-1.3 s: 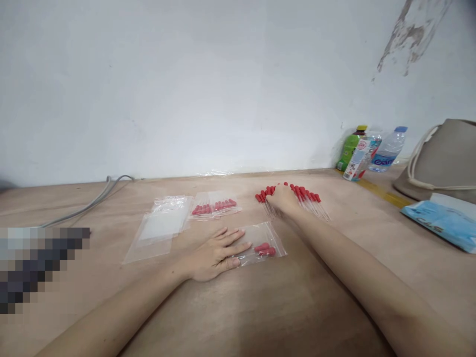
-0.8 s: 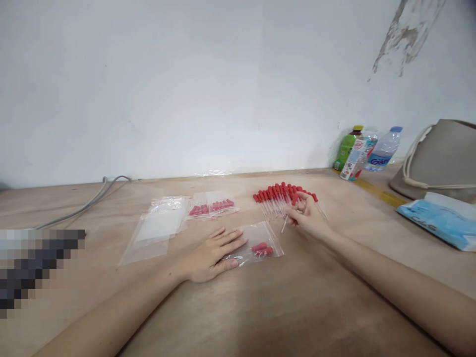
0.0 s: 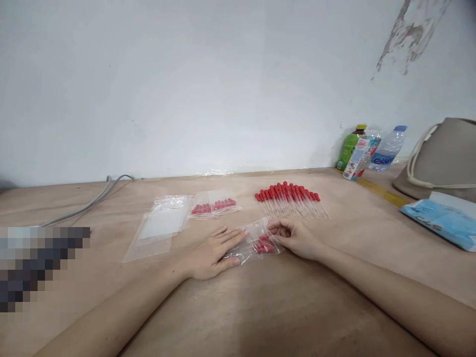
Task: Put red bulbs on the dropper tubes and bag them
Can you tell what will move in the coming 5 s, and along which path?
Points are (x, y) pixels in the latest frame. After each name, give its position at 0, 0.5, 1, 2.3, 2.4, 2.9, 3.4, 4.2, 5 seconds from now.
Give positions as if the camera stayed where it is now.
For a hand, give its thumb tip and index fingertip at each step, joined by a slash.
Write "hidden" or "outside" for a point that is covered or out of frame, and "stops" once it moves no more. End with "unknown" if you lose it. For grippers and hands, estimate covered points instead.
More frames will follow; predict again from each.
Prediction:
clear dropper with red bulb: hidden hidden hidden (285, 220) (286, 220) (260, 236) (255, 235) stops
right hand: (271, 238)/(269, 231) (273, 234)/(271, 226) (275, 197)/(277, 200) (288, 214)/(294, 212) (289, 214)/(294, 212) (275, 232)/(269, 233) (274, 219)/(274, 223) (271, 196)/(273, 200) (286, 209)/(293, 206)

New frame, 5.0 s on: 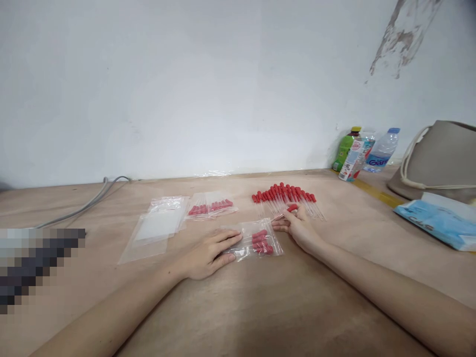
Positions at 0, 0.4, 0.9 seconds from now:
clear dropper with red bulb: (284, 213) (269, 223) (256, 235)
right hand: (282, 210)/(289, 208) (279, 218)/(277, 217) (268, 232)/(270, 227)

